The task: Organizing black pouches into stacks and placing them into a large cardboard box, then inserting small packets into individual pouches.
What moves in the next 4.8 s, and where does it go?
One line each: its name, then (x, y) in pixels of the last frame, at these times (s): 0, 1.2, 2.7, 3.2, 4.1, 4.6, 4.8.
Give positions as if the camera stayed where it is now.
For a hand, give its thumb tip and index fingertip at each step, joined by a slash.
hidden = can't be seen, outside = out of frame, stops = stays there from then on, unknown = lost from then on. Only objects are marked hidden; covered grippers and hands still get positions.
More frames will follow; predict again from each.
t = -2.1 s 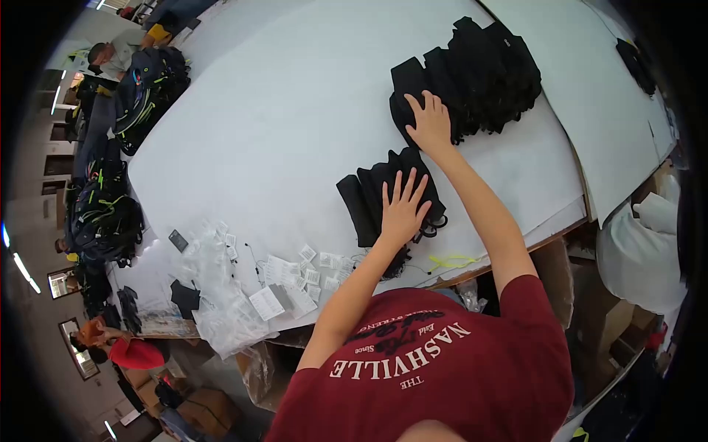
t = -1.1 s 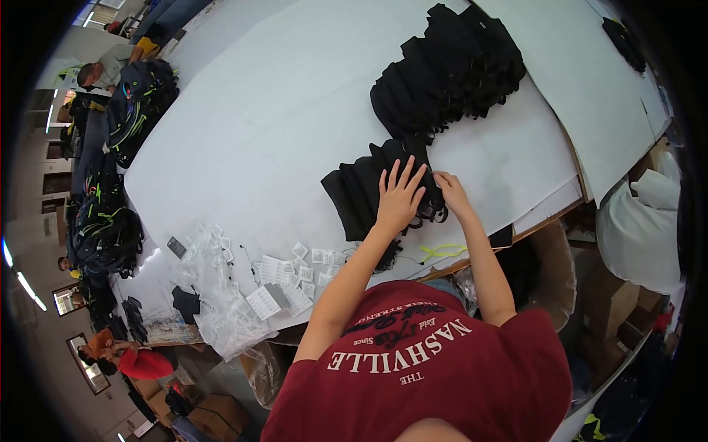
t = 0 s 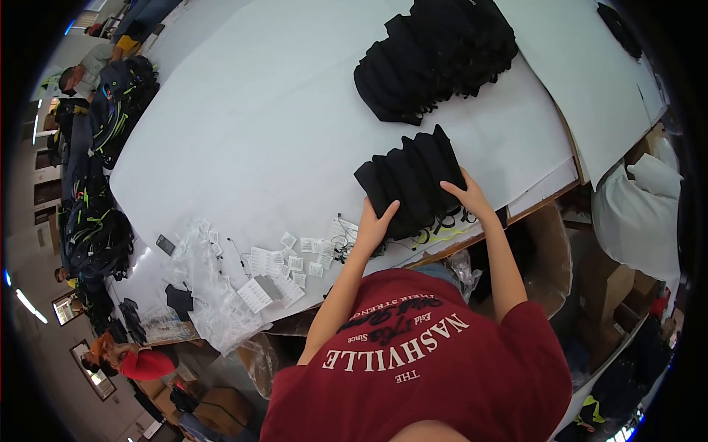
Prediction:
black pouch: hidden (490, 79) (462, 161) (462, 161) hidden hidden hidden
black pouch: hidden hidden (493, 129) (476, 155) (473, 160) stops
black pouch: hidden hidden hidden (500, 29) (492, 24) (512, 40) (520, 94)
left hand: (397, 203)/(381, 191) (445, 180)/(451, 157) (462, 180)/(466, 156) (442, 133)/(431, 112) (467, 167)/(475, 144) stops
right hand: (443, 184)/(450, 164) (495, 114)/(503, 82) (508, 145)/(499, 131) (481, 158)/(481, 149) (493, 31)/(509, 25) (519, 57)/(518, 55) (518, 123)/(528, 112)

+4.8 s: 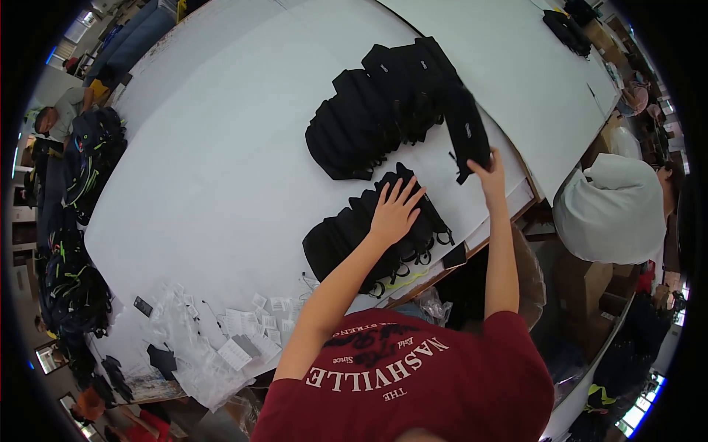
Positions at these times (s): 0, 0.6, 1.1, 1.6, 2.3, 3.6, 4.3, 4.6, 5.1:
stack of black pouches: (373, 230) (373, 230) (373, 230) (373, 230) (387, 226) (401, 215) (299, 304) (264, 400) (284, 416)
black pouch: (468, 133) (435, 196) (435, 193) (435, 193) (432, 191) hidden hidden hidden hidden
black pouch: (419, 71) (419, 71) (411, 65) (459, 131) (429, 183) (444, 207) hidden hidden hidden
left hand: (418, 210)/(424, 188) (433, 212)/(435, 188) (434, 214)/(433, 188) (417, 185)/(397, 159) (323, 269)/(309, 268) (379, 237)/(362, 225) (289, 346)/(269, 326) (279, 419)/(269, 412) (298, 434)/(297, 429)
right hand: (468, 160)/(478, 147) (448, 228)/(444, 196) (433, 83)/(443, 85) (492, 167)/(477, 163) (459, 173)/(457, 171) (441, 204)/(438, 197) (355, 271)/(355, 240) (273, 384)/(270, 364) (280, 410)/(275, 401)

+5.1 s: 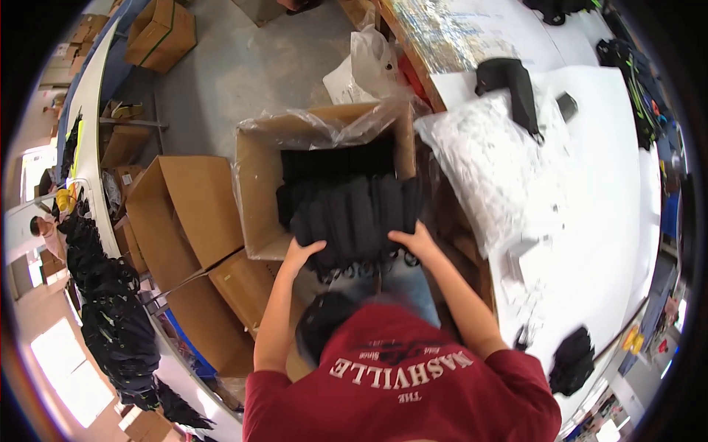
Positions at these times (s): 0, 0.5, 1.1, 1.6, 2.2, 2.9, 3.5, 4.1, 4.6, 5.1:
stack of black pouches: (356, 221) (364, 174) (378, 161) (368, 164) (362, 165) (346, 167) stops
black pouch: hidden hidden hidden (347, 186) (347, 186) (348, 194) (342, 200) (340, 199) (343, 194) hidden
left hand: (325, 243)/(316, 226) (340, 177)/(334, 172) (358, 151)/(353, 149) (351, 153)/(342, 147) (355, 152)/(347, 143) (328, 210)/(336, 202) (337, 190)/(338, 181) (339, 190)/(332, 181) (307, 214)/(301, 208) (290, 290)/(290, 289)
right hand: (389, 235)/(392, 218) (386, 175)/(397, 172) (398, 154)/(406, 151) (392, 152)/(404, 146) (377, 148)/(387, 141) (354, 212)/(363, 200) (339, 220)/(349, 207) (340, 222)/(351, 203) (354, 222)/(363, 207) (378, 239)/(375, 235)

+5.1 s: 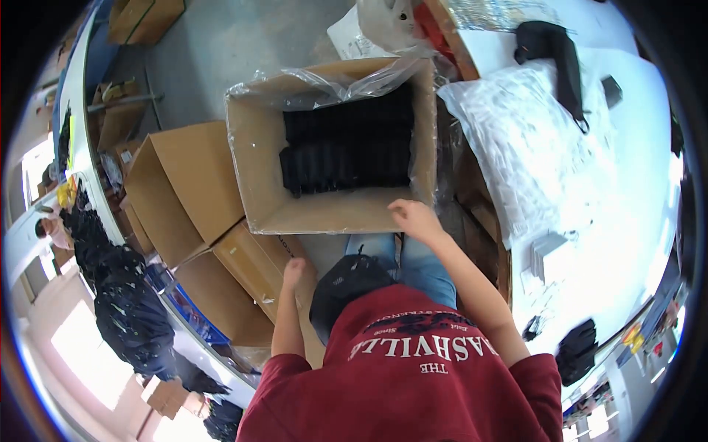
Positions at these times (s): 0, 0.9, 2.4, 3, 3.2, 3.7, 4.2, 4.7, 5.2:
black pouch: hidden (584, 353) (582, 332) (591, 331) (591, 336) (595, 335) (595, 341) stops
black pouch: hidden hidden (587, 339) (582, 328) (571, 315) (585, 335) (587, 342) stops
black pouch: hidden hidden hidden (588, 334) (588, 334) (591, 340) (588, 348) (588, 355) (588, 355)
black pouch: hidden hidden hidden (587, 340) (587, 340) (590, 342) (586, 344) (576, 349) (577, 327)
left hand: (304, 259)/(305, 257) (430, 189)/(425, 185) (577, 315)/(572, 304) (579, 309)/(586, 304) (577, 320)/(584, 310) (577, 319)/(588, 309) (576, 322)/(589, 319) (571, 325)/(583, 321) (574, 323)/(583, 320)
right hand: (400, 216)/(397, 209) (511, 338)/(511, 332) (573, 333)/(581, 335) (573, 329)/(579, 324) (558, 313)/(564, 308) (574, 324)/(584, 327) (565, 330)/(571, 331) (561, 341)/(565, 340) (565, 312)/(569, 303)

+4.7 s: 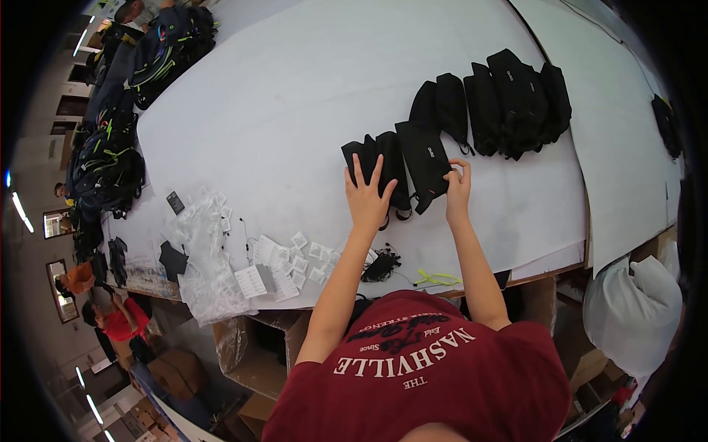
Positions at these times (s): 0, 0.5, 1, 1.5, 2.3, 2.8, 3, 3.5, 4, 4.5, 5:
black pouch: (424, 162) (384, 175) stops
black pouch: (425, 106) (425, 106) (425, 109) (397, 171) (390, 171) stops
black pouch: (451, 108) (451, 108) (451, 108) (451, 108) (426, 163) (408, 167) stops
black pouch: hidden hidden hidden hidden hidden (510, 96) (510, 96) (496, 112) (424, 163) stops
right hand: (440, 175)/(445, 163) (390, 185)/(387, 170) (421, 139)/(427, 127) (415, 201)/(413, 190) (433, 180)/(423, 166) (400, 187)/(408, 157) (446, 144)/(461, 120) (489, 133)/(509, 110) (419, 183)/(432, 159) (454, 149)/(460, 131) (479, 107)/(484, 87)

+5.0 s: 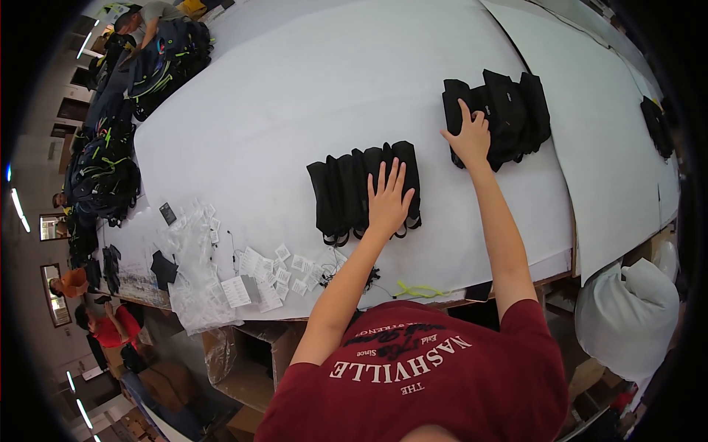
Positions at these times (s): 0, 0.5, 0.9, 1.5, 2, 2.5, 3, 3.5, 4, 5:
black pouch: (407, 179) (407, 179) (407, 179) (407, 179) (407, 179) (407, 179) (407, 179) (407, 179) (407, 179) (396, 189)
black pouch: (459, 116) (414, 167) (418, 173) (408, 177) (408, 177) (408, 177) (408, 177) (408, 177) (408, 177) (410, 187)
black pouch: (503, 105) (503, 105) (503, 105) (501, 101) (475, 115) (422, 171) (426, 177) stops
black pouch: hidden (454, 126) (454, 126) (454, 126) (454, 126) (454, 126) (458, 124) (462, 121) (447, 175) (434, 179)
left hand: (412, 190)/(403, 164) (413, 188)/(404, 162) (434, 190)/(430, 165) (423, 190)/(418, 172) (425, 190)/(419, 175) (426, 187)/(425, 165) (431, 191)/(425, 164) unknown
right hand: (460, 122)/(465, 101) (441, 179)/(434, 169) (424, 189)/(427, 168) (477, 122)/(496, 103) (471, 143)/(486, 127) (423, 203)/(424, 174) (456, 147)/(473, 115) (451, 143)/(458, 108) (452, 197)/(453, 177) (420, 183)/(444, 165)

